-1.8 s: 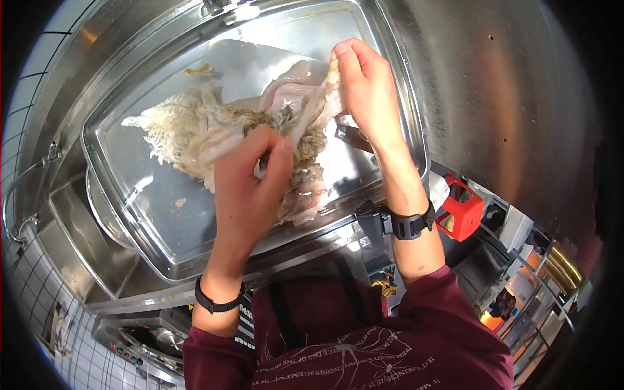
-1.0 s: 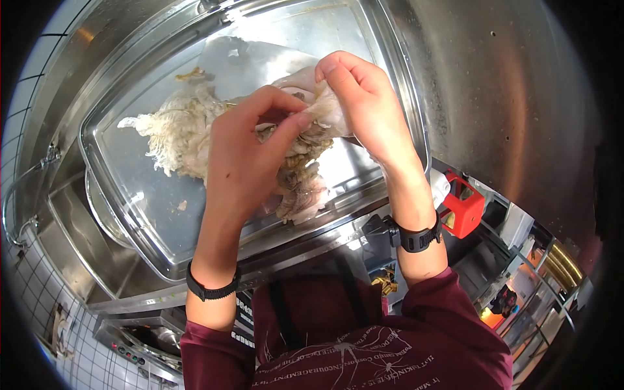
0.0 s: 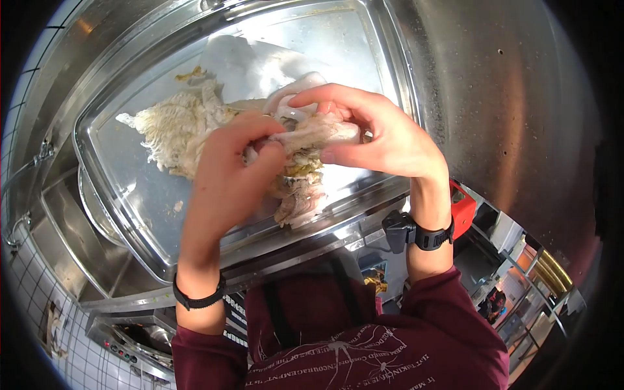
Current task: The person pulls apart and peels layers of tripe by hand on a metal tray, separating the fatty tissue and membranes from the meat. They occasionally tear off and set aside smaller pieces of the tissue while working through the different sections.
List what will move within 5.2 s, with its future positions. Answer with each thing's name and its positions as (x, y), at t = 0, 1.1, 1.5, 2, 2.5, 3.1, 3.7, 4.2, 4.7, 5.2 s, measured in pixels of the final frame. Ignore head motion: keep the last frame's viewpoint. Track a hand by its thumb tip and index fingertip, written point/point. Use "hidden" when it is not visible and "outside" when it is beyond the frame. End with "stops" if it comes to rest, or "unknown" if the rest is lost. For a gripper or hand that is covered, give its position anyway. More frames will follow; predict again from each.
raw tripe with fatty membrane: (297, 136) (266, 131) (287, 129) (290, 126) (278, 140) (281, 137) (290, 137) (289, 141) (293, 153) (303, 146)
left hand: (273, 150)/(278, 139) (273, 223)/(281, 228) (285, 150)/(274, 122) (267, 130)/(270, 107) (248, 116)/(262, 105) (300, 147)/(304, 143) (279, 93)/(293, 106) (252, 82)/(259, 94) (219, 79)/(222, 93) (230, 155)/(225, 133)
right hand: (320, 142)/(300, 113) (343, 63)/(330, 68) (334, 75)/(314, 74) (347, 78)/(326, 81) (341, 149)/(317, 129) (354, 141)/(336, 129) (359, 179)/(359, 159) (349, 219)/(364, 201) (352, 255)/(371, 235) (363, 240)/(367, 227)

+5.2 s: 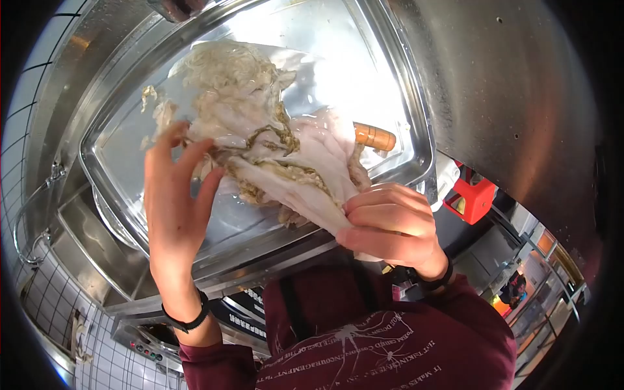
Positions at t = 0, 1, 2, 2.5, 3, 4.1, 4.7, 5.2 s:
raw tripe with fatty membrane: (278, 151) (297, 143) (302, 148) (302, 147) (306, 145) (290, 143) (302, 149) (305, 140)
left hand: (212, 165)/(204, 145) (349, 219)/(352, 211) (340, 208)/(341, 198) (350, 216)/(352, 205) (347, 192)/(340, 196) (334, 186)/(325, 188) (313, 196)/(318, 210) (308, 190)/(311, 207)
right hand: (350, 245)/(349, 233) (381, 244)/(381, 244) (381, 258)/(371, 257) (388, 270)/(374, 253) (385, 253)/(379, 240) (373, 246)/(370, 237) (390, 221)/(382, 218) (405, 204)/(384, 202)

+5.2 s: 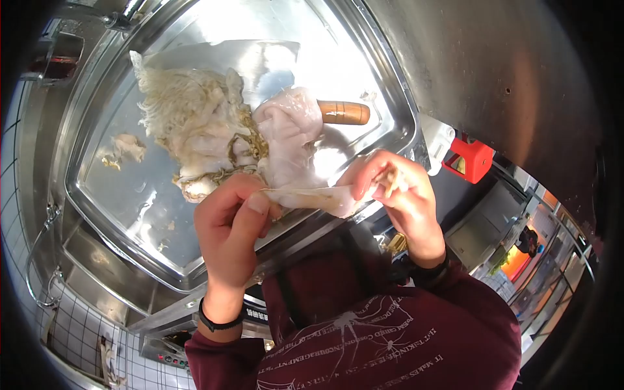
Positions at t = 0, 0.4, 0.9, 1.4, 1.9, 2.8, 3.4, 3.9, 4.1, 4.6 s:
raw tripe with fatty membrane: (249, 138) (254, 139) (246, 142) (251, 136) (243, 142) (245, 153) (251, 152) (242, 149) stops
left hand: (260, 193)/(270, 209) (266, 184)/(265, 183) (311, 194)/(321, 175) (311, 183)/(312, 178) (306, 184)/(304, 172) (315, 195)/(309, 221) (298, 207)/(289, 228) (278, 194)/(289, 224) (299, 202)/(283, 217) (289, 199)/(275, 214)
right hand: (377, 189)/(356, 189) (356, 185)/(341, 170) (358, 183)/(354, 158) (363, 165)/(352, 155) (368, 158)/(367, 144) (344, 211)/(336, 206) (323, 235)/(344, 219) (315, 246)/(335, 227) (320, 242)/(342, 230) (323, 233)/(338, 211)

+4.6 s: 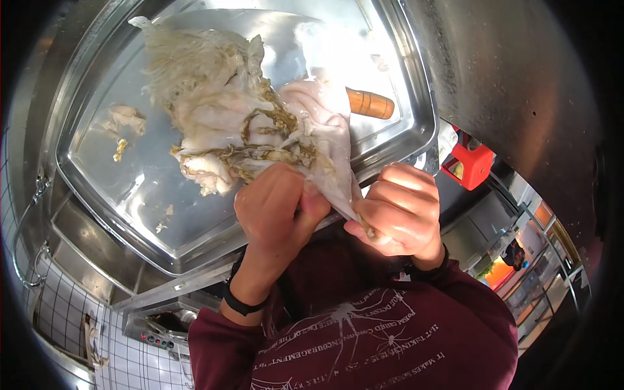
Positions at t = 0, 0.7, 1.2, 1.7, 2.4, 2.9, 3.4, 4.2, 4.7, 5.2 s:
raw tripe with fatty membrane: (265, 127) (274, 118) (283, 104) (261, 99) (264, 108) (256, 128) (263, 119) (235, 89) (235, 85) (226, 98)
left hand: (309, 189)/(294, 203) (332, 199)/(352, 180) (335, 163)/(332, 157) (323, 105)/(323, 144) (192, 119)/(225, 162) (204, 120)/(223, 170) (229, 129)/(216, 123) (317, 151)/(312, 135) (318, 152)/(313, 140) (302, 130)/(303, 127)
right hand: (344, 229)/(363, 207) (365, 230)/(378, 214) (395, 163)/(400, 162) (357, 70)/(339, 81) (384, 69)/(364, 75) (378, 79)/(355, 89) (391, 82)/(364, 100) (403, 97)/(353, 102) (379, 86)/(343, 89) (367, 86)/(344, 99)

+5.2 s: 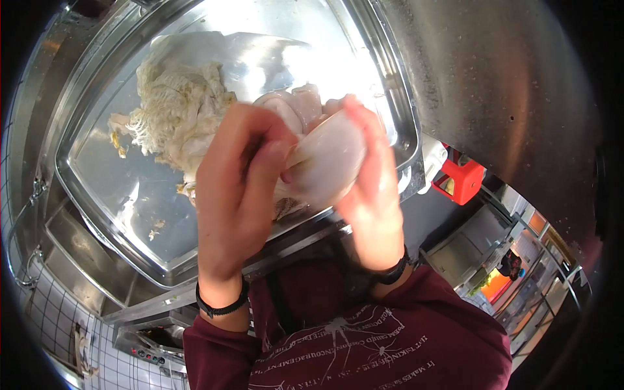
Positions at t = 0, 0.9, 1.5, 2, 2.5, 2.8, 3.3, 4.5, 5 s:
raw tripe with fatty membrane: (216, 115) (233, 118) (230, 132) (276, 143) (255, 130) (250, 124) (291, 149) (243, 118) (245, 119)
left hand: (281, 145)/(283, 141) (300, 156)/(291, 157) (273, 153)/(266, 168) (235, 139)/(241, 138) (319, 177)/(320, 159) (304, 169)/(298, 166) (278, 167)/(276, 151) (301, 165)/(310, 146) (305, 166)/(302, 155)
right hand: (344, 104)/(322, 117) (375, 108)/(334, 117) (339, 150)/(320, 175) (421, 125)/(401, 154) (414, 125)/(393, 157) (408, 124)/(388, 159) (427, 136)/(410, 173) (440, 120)/(425, 145) (438, 111)/(428, 133)

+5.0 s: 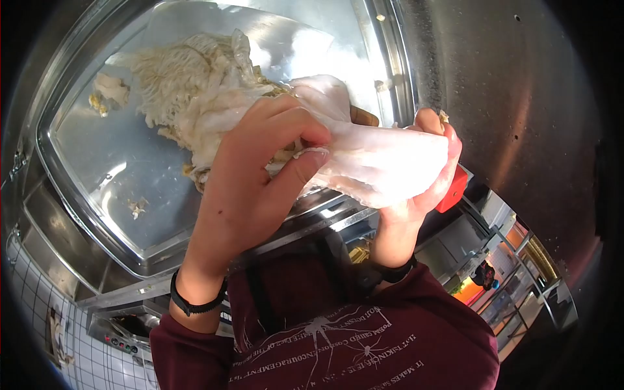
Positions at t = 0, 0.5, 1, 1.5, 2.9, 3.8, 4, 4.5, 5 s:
raw tripe with fatty membrane: (252, 99) (268, 111) (264, 101) (268, 100) (254, 104) (248, 116) (247, 126) (240, 121) (237, 120)
left hand: (313, 159)/(312, 147) (304, 166)/(308, 163) (327, 168)/(335, 147) (319, 172)/(320, 159) (286, 133)/(294, 136) (258, 165)/(257, 160) (287, 207)/(282, 206) (269, 207)/(264, 207) (263, 222)/(273, 228)
right hand: (452, 121)/(441, 140) (436, 106)/(431, 123) (438, 106)/(429, 128) (441, 105)/(429, 132) (410, 163)/(381, 181) (388, 140)/(376, 138) (325, 101)/(329, 74) (296, 199)/(288, 177) (303, 201)/(298, 183)

